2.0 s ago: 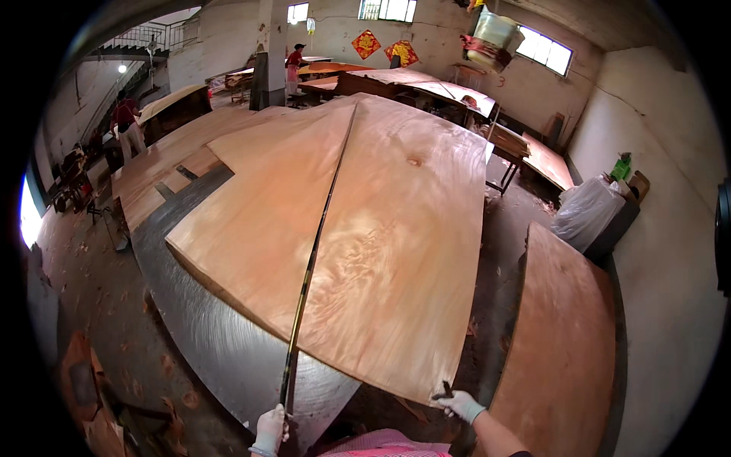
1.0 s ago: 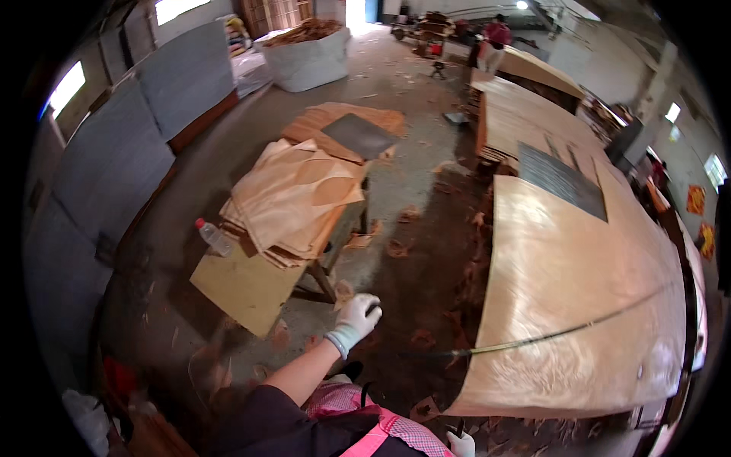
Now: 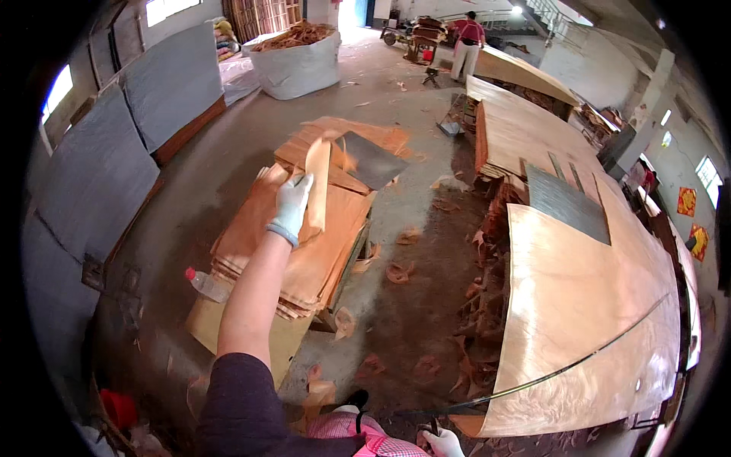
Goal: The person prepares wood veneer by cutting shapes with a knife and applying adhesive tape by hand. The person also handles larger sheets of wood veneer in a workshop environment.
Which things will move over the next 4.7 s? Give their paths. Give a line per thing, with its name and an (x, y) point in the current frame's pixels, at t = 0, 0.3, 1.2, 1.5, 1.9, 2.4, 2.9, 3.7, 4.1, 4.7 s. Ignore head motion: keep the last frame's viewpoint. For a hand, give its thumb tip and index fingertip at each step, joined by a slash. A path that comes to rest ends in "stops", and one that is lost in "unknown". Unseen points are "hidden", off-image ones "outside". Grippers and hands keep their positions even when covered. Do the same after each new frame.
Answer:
black utility knife: (434, 426) (457, 440) (511, 398) (570, 431) (593, 453) (590, 452) (635, 409) (662, 371) (650, 381) (640, 392)
veneer scrap with curved cutouts: (316, 177) (408, 154) (568, 333) (634, 388) (649, 416) (624, 413) (653, 381) (665, 368) (661, 367) (654, 368)
thin veneer strip: hidden hidden hidden hidden hidden hidden hidden hidden (642, 390) (593, 434)
left hand: (313, 177)/(314, 182) (428, 174)/(428, 177) (588, 303)/(595, 305) (663, 368)/(660, 368) (673, 385)/(670, 390) (637, 369)/(635, 372) (649, 386)/(651, 374) (613, 427)/(612, 426) (640, 397)/(637, 393) (592, 456)/outside
right hand: (426, 432)/(422, 435) (450, 446)/(445, 448) (493, 397)/(521, 385) (567, 423)/(577, 421) (594, 448)/(587, 445) (591, 449)/(586, 451) (634, 406)/(631, 409) (663, 367)/(660, 371) (651, 376)/(648, 379) (640, 387)/(639, 390)

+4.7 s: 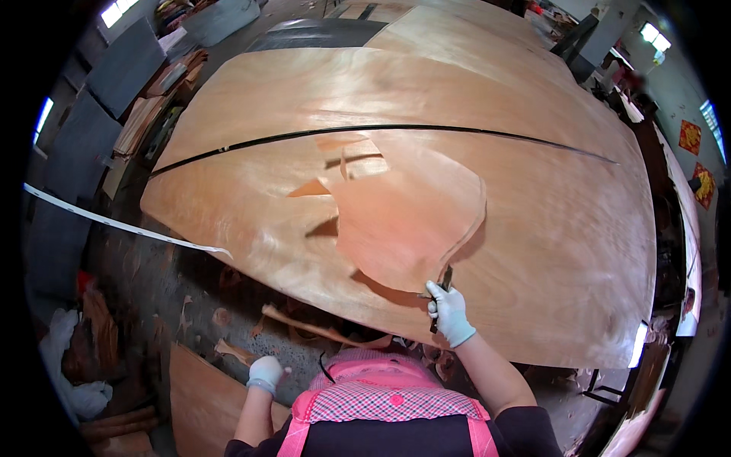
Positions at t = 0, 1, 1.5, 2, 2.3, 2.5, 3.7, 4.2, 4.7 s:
black utility knife: (441, 295) (441, 272) (364, 267) (466, 259) (368, 248) (368, 246) (470, 211) (435, 220) (399, 269)
veneer scrap with curved cutouts: (400, 211) (384, 212) (374, 202) (374, 202) (374, 202) (374, 202) (393, 198) (393, 167) (393, 167)
small curved veneer offcut: hidden hidden hidden hidden hidden hidden (389, 305) (372, 317) (318, 341)
left hand: (290, 364)/(276, 360) (364, 270)/(348, 244) (354, 263)/(347, 243) (372, 264)/(344, 244) (372, 261)/(335, 241) (373, 265)/(343, 239) (371, 265)/(345, 240) (372, 263)/(334, 238) (278, 334)/(248, 330)
right hand: (432, 279)/(435, 287) (433, 274)/(432, 272) (377, 289)/(372, 259) (476, 260)/(448, 261) (390, 241)/(361, 246) (388, 237)/(365, 243) (456, 201)/(460, 207) (437, 222)/(433, 220) (402, 270)/(395, 264)

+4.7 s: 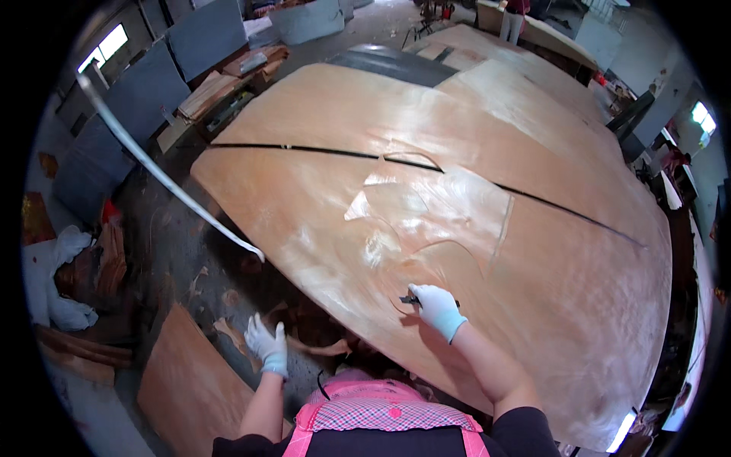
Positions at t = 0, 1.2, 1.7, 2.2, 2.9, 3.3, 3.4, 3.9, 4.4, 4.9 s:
black utility knife: (416, 300) (348, 340) (392, 328) (410, 296) (413, 300) (455, 306) (475, 312) (471, 344) (455, 314) (449, 309)
long white perforated tape strip: (154, 171) (309, 134) (239, 223) stops
short white tape piece: hidden hidden (372, 321) (369, 280) (384, 279) stops
short white tape piece: hidden hidden hidden hidden (365, 293) (408, 299) (431, 308) (446, 317) hidden hidden
left hand: (284, 327)/(258, 314) (324, 307)/(325, 295) (358, 332)/(362, 338) (363, 292)/(368, 295) (355, 297)/(347, 302) (399, 306)/(401, 311) (421, 315)/(423, 320) (437, 329)/(434, 340) (429, 279)/(427, 288) (408, 281)/(398, 286)
right hand: (419, 302)/(414, 295) (335, 333)/(331, 326) (388, 324)/(387, 305) (398, 295)/(394, 285) (392, 307)/(378, 286) (451, 313)/(446, 296) (470, 319)/(466, 304) (461, 347)/(445, 320) (449, 316)/(441, 287) (440, 302)/(430, 277)

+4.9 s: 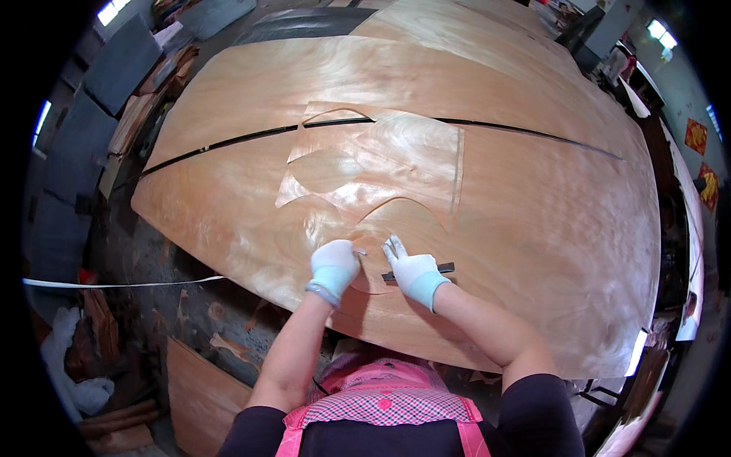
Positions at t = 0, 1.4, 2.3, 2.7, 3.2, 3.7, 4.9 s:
black utility knife: (417, 273) (466, 220) (354, 337) (266, 330) (171, 265) (130, 206) (149, 161)
veneer scrap with curved cutouts: (380, 160) (380, 160) (352, 227) (220, 261) (142, 255) (104, 232) (143, 121)
left hand: (362, 255)/(354, 262) (382, 321)/(370, 285) (319, 277)/(327, 264) (168, 305)/(163, 295) (109, 289)/(109, 284) (77, 250)/(77, 245) (112, 127)/(113, 128)
right hand: (405, 269)/(387, 243) (456, 222)/(459, 202) (342, 318)/(343, 321) (261, 335)/(262, 338) (164, 262)/(164, 265) (125, 208)/(129, 202) (146, 160)/(153, 160)

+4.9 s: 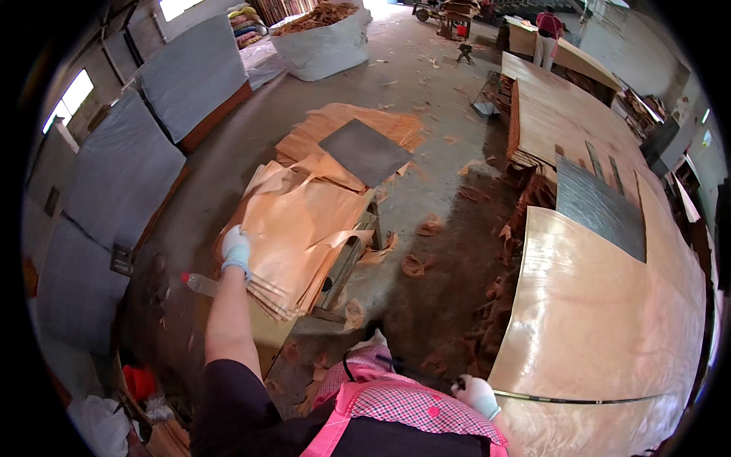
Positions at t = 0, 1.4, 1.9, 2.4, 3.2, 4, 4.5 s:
large wood veneer sheet: (605, 354) (629, 385) (614, 411) (605, 446) hidden hidden hidden
long black rod: (571, 401) (575, 341) hidden hidden outside hidden outside
black utility knife: (460, 385) (506, 430) (447, 424) outside outside hidden hidden
left hand: (245, 230)/(242, 228) (468, 338)/(452, 341) (475, 343)/(464, 349) (431, 404)/(421, 405) outside outside outside
right hand: (455, 385)/(461, 380) (522, 435)/(518, 430) (462, 427)/(459, 414) (484, 449)/(472, 448) unknown

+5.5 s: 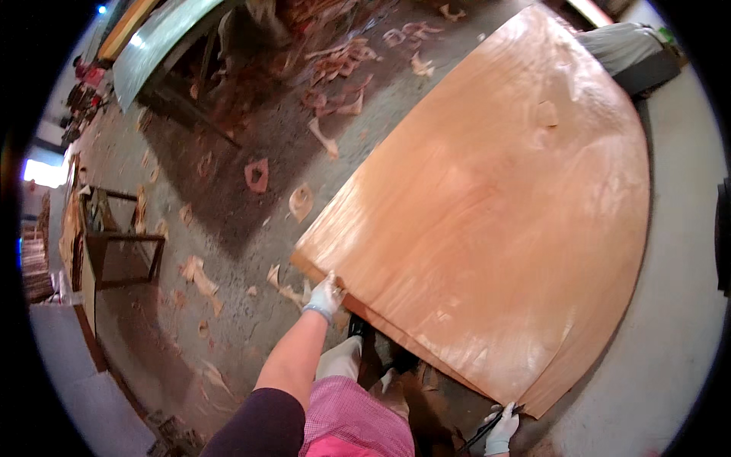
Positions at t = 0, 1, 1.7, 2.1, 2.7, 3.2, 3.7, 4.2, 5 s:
large wood veneer sheet: (497, 200) (469, 228) (512, 191) (535, 220) (552, 201) (544, 157) stops
long black rod: (482, 431) (461, 430) (456, 410) (495, 434) (610, 298) (650, 291) (616, 188) (500, 93) outside
black utility knife: (508, 412) (482, 414) hidden hidden hidden hidden hidden hidden hidden
oval veneer patch: (547, 114) (535, 132) (557, 133) (562, 142) (565, 139) (631, 148) hidden hidden hidden
left hand: (329, 271)/(333, 273) (322, 286)/(322, 289) (404, 330)/(410, 312) (403, 331)/(409, 310) (394, 330)/(387, 309) (305, 337)/(302, 328) (261, 330)/(261, 325) (154, 250)/(157, 253) (156, 110)/(162, 106)
right hand: (513, 402)/(504, 405) (490, 404)/(484, 402) (448, 409)/(442, 414) (492, 437)/(487, 443) (505, 425)/(502, 432) outside (491, 382)/(477, 385) (395, 246)/(379, 254) (230, 7)/(224, 20)

